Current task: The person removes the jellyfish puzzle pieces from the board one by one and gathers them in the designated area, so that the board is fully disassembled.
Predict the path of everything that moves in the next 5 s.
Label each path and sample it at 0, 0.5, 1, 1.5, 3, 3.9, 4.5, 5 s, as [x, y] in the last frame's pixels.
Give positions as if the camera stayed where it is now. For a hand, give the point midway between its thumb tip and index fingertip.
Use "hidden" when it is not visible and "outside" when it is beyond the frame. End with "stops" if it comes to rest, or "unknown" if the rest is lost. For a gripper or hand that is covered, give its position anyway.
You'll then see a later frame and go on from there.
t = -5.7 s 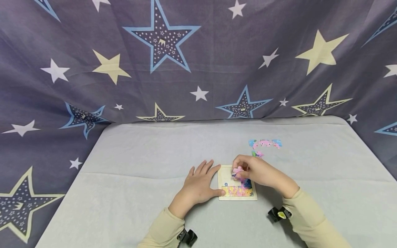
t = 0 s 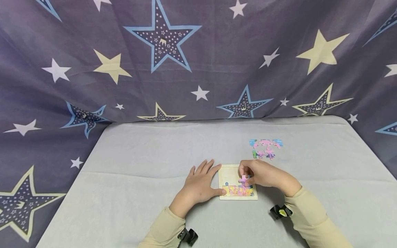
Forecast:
blue and pink puzzle piece: [246, 180] [246, 181] [248, 179] [258, 167] [284, 151] [282, 153] stops
right hand: [239, 180] [240, 180] [241, 178] [251, 168] [277, 150] [274, 150] [255, 155] [237, 166]

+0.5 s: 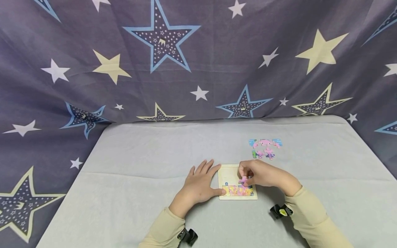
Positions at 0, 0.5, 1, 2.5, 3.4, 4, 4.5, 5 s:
blue and pink puzzle piece: [246, 181] [247, 179] [258, 167] [283, 151] [282, 153] stops
right hand: [239, 180] [240, 178] [251, 168] [276, 150] [274, 150] [255, 155] [237, 166] [225, 181]

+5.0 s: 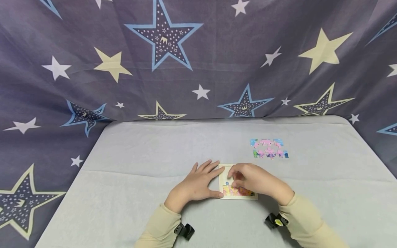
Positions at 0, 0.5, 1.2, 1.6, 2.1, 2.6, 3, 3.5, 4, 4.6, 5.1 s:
yellow puzzle piece with blue tab: [227, 190] [227, 190] [228, 189] [229, 189] [230, 188] [240, 175] [250, 167] [259, 163] [260, 164] [260, 165] hidden
right hand: [226, 181] [223, 186] [224, 185] [225, 184] [225, 183] [237, 169] [246, 162] [255, 159] [255, 161] [255, 161] [246, 166]

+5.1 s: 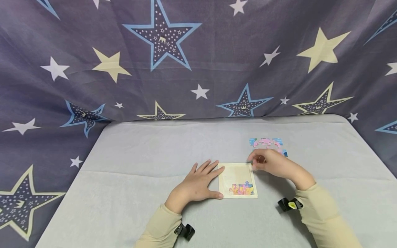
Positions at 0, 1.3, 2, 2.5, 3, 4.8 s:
orange and pink puzzle piece: [238, 189] [238, 190] [238, 189] [239, 187] [241, 183] [272, 164]
right hand: [245, 165] [233, 189] [233, 189] [234, 185] [236, 180] [266, 160]

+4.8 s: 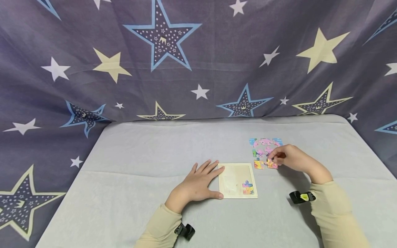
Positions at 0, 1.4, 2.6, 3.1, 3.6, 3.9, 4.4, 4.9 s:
multicolored corner puzzle piece: [248, 189] [248, 189] [248, 188] [247, 188] [248, 187] [252, 183] [270, 172] hidden
right hand: [266, 160] [258, 162] [240, 186] [241, 188] [241, 188] [245, 184] [264, 170] unknown

